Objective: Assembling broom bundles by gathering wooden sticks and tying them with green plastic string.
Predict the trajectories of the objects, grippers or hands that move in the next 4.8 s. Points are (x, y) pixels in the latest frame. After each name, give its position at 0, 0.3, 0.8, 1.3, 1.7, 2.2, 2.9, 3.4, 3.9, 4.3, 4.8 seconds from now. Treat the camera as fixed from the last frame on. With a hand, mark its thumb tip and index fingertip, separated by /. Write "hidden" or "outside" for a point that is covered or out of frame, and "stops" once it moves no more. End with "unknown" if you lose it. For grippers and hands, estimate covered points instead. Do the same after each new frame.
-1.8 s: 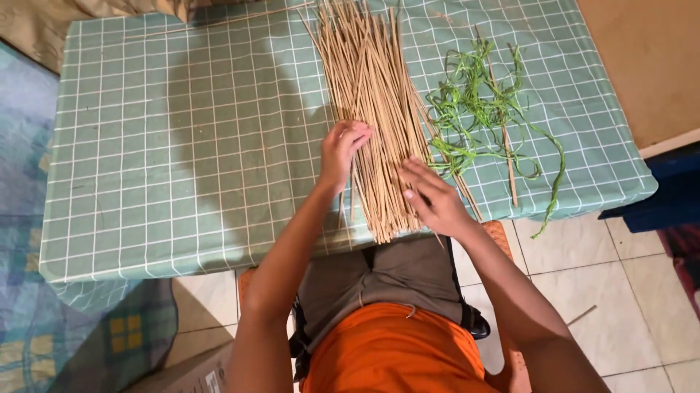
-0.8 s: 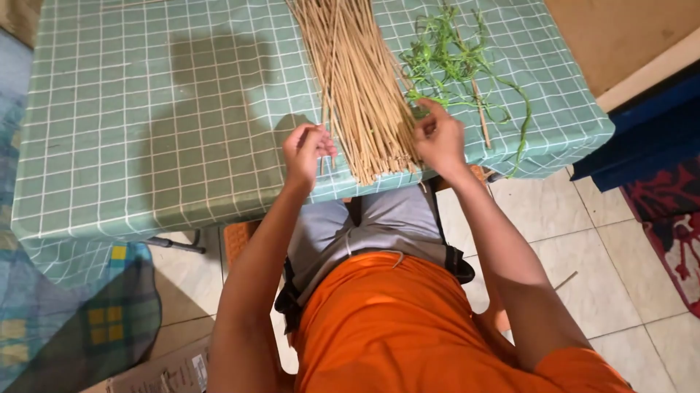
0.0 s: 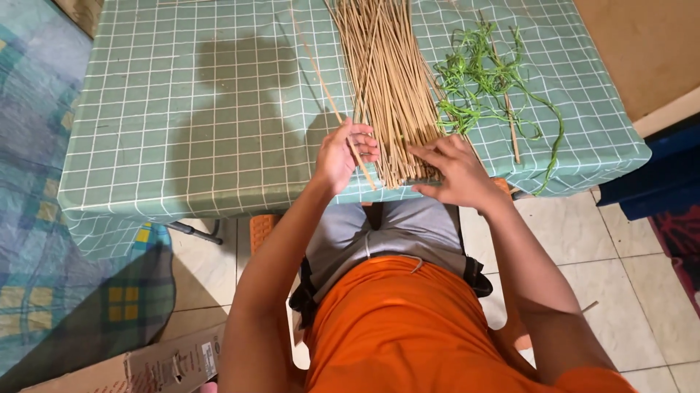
small bundle of thin wooden sticks: (331, 100) (340, 104) (341, 104) (341, 101) (340, 101) (358, 108) (382, 107) (361, 97) (355, 97) (350, 109) (372, 108)
left hand: (348, 118)/(370, 129) (354, 122)/(377, 133) (356, 122)/(379, 133) (365, 126)/(384, 130) (360, 126)/(383, 126) (348, 129)/(379, 127) (376, 133)/(383, 154) (359, 128)/(369, 146) (356, 129)/(370, 143) (352, 130)/(369, 135) (363, 133)/(381, 150)
right hand: (416, 185)/(410, 150) (422, 172)/(422, 156) (425, 165)/(423, 158) (410, 179)/(412, 179) (392, 194)/(395, 196) (375, 212)/(377, 216) (380, 201)/(391, 182) (430, 158)/(439, 135) (417, 171)/(421, 172) (379, 208)/(382, 211) (382, 205)/(380, 194)

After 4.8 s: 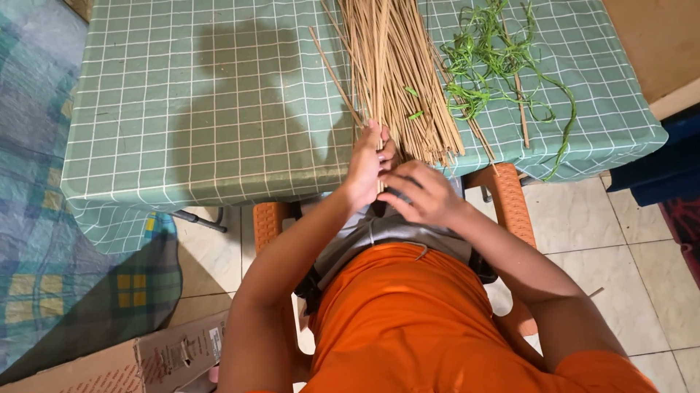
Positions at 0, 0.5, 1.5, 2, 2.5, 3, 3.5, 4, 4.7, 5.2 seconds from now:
small bundle of thin wooden sticks: (375, 93) (346, 81) (353, 89) (364, 87) (361, 85) (351, 89) (352, 89) stops
left hand: (365, 119)/(384, 137) (342, 109)/(359, 127) (354, 114)/(365, 114) (364, 114)/(375, 132) (363, 115)/(371, 136) (357, 115)/(370, 125) (351, 112)/(370, 133) (355, 112)/(370, 135) (354, 111)/(369, 135) (361, 116)/(374, 134)
right hand: (385, 193)/(383, 182) (398, 165)/(398, 161) (384, 208)/(372, 199) (422, 139)/(433, 129) (443, 133)/(440, 127) (386, 196)/(387, 199) (380, 195)/(379, 191) (424, 135)/(432, 110) (431, 138)/(436, 146) (402, 183)/(404, 181)

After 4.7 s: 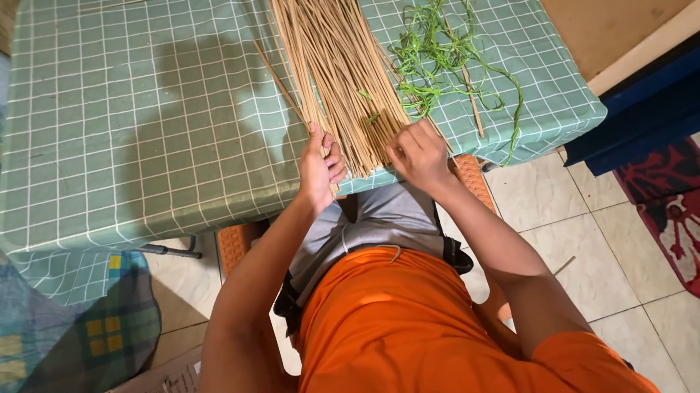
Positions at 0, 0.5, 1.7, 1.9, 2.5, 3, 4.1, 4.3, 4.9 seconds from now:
small bundle of thin wooden sticks: (307, 98) (309, 102) (293, 87) (296, 89) (303, 102) (310, 103) (283, 83) (280, 89) (299, 94)
left hand: (308, 124)/(327, 146) (316, 127)/(333, 143) (308, 127)/(324, 140) (310, 127)/(325, 140) (310, 127)/(326, 138) (312, 127)/(339, 140) (288, 108)/(307, 125) (282, 109)/(303, 130) (300, 116)/(316, 137)
right hand: (389, 141)/(395, 148) (366, 190)/(368, 187) (368, 175)/(370, 176) (365, 178)/(367, 176) (368, 195)/(377, 194) (346, 206)/(345, 202) (366, 180)/(366, 174) (367, 181)/(351, 163) (370, 166)/(371, 164)

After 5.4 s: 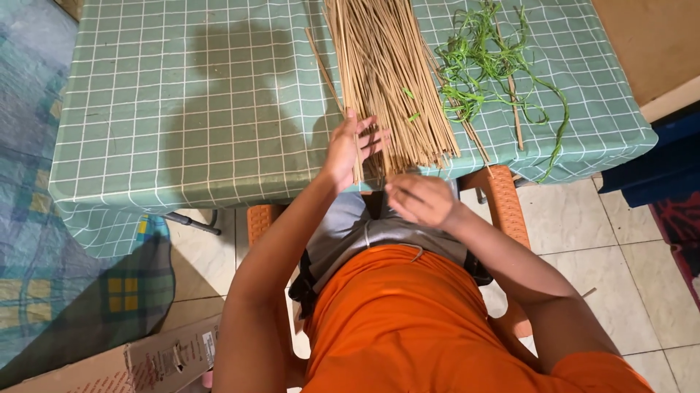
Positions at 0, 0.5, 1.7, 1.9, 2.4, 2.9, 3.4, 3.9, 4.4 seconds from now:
small bundle of thin wooden sticks: (350, 85) (350, 89) (337, 88) (339, 92) (335, 96) (361, 97) (351, 94) (352, 95) (343, 95)
left hand: (349, 109)/(368, 113) (350, 112)/(361, 118) (339, 107)/(353, 120) (344, 110)/(355, 121) (331, 112)/(354, 122) (356, 120)/(375, 137) (345, 115)/(363, 131) (349, 116)/(365, 132) (343, 116)/(360, 122)
right hand: (392, 194)/(392, 194) (371, 216)/(365, 209) (432, 170)/(428, 152) (428, 159)/(429, 147) (373, 197)/(374, 182) (374, 196)/(382, 188) (433, 144)/(437, 125) (427, 147)/(426, 150) (377, 194)/(381, 196)

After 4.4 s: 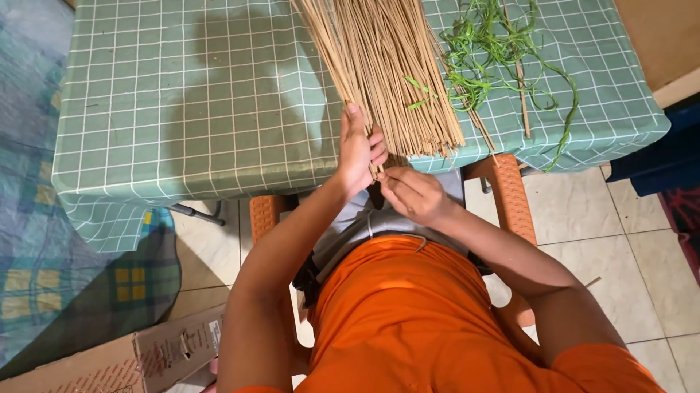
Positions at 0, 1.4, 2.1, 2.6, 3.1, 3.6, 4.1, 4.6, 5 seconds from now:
small bundle of thin wooden sticks: (345, 82) (347, 78) (349, 79) (357, 83) (341, 75) (334, 64) (357, 81) (343, 80) (357, 80)
left hand: (344, 104)/(363, 110) (350, 100)/(369, 118) (346, 100)/(372, 108) (360, 108)/(376, 126) (339, 98)/(359, 116) (342, 99)/(357, 117) (362, 104)/(376, 114) (348, 102)/(359, 103) (367, 102)/(374, 122)
right hand: (380, 183)/(384, 186) (442, 121)/(443, 121) (370, 203)/(373, 184) (381, 186)/(388, 171) (417, 143)/(430, 131) (455, 113)/(456, 109) (411, 160)/(409, 157) (384, 194)/(381, 182) (386, 185)/(389, 166)

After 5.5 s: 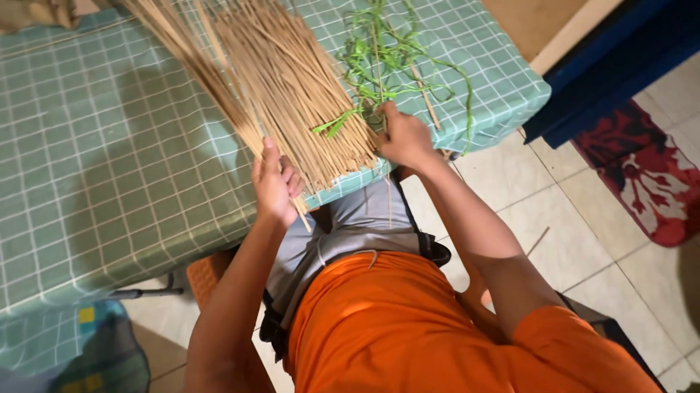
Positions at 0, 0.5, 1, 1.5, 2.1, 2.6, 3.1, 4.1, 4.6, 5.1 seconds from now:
small bundle of thin wooden sticks: (242, 111) (283, 118) (259, 121) (249, 125) (251, 126) (251, 124) (252, 125) (261, 129) (267, 125) (258, 124)
left hand: (262, 137)/(275, 159) (303, 147)/(314, 152) (270, 138)/(292, 150) (263, 138)/(277, 155) (271, 138)/(274, 159) (277, 139)/(278, 160) (273, 142)/(287, 152) (283, 143)/(291, 159) (285, 143)/(295, 158) (280, 143)/(288, 160)
right hand: (379, 138)/(381, 116) (352, 119)/(356, 112) (305, 197)/(303, 169) (307, 224)/(307, 185) (349, 152)/(353, 138) (360, 141)/(353, 122) (316, 201)/(320, 205) (312, 219)/(322, 196) (315, 207)/(327, 193) (347, 157)/(345, 138)

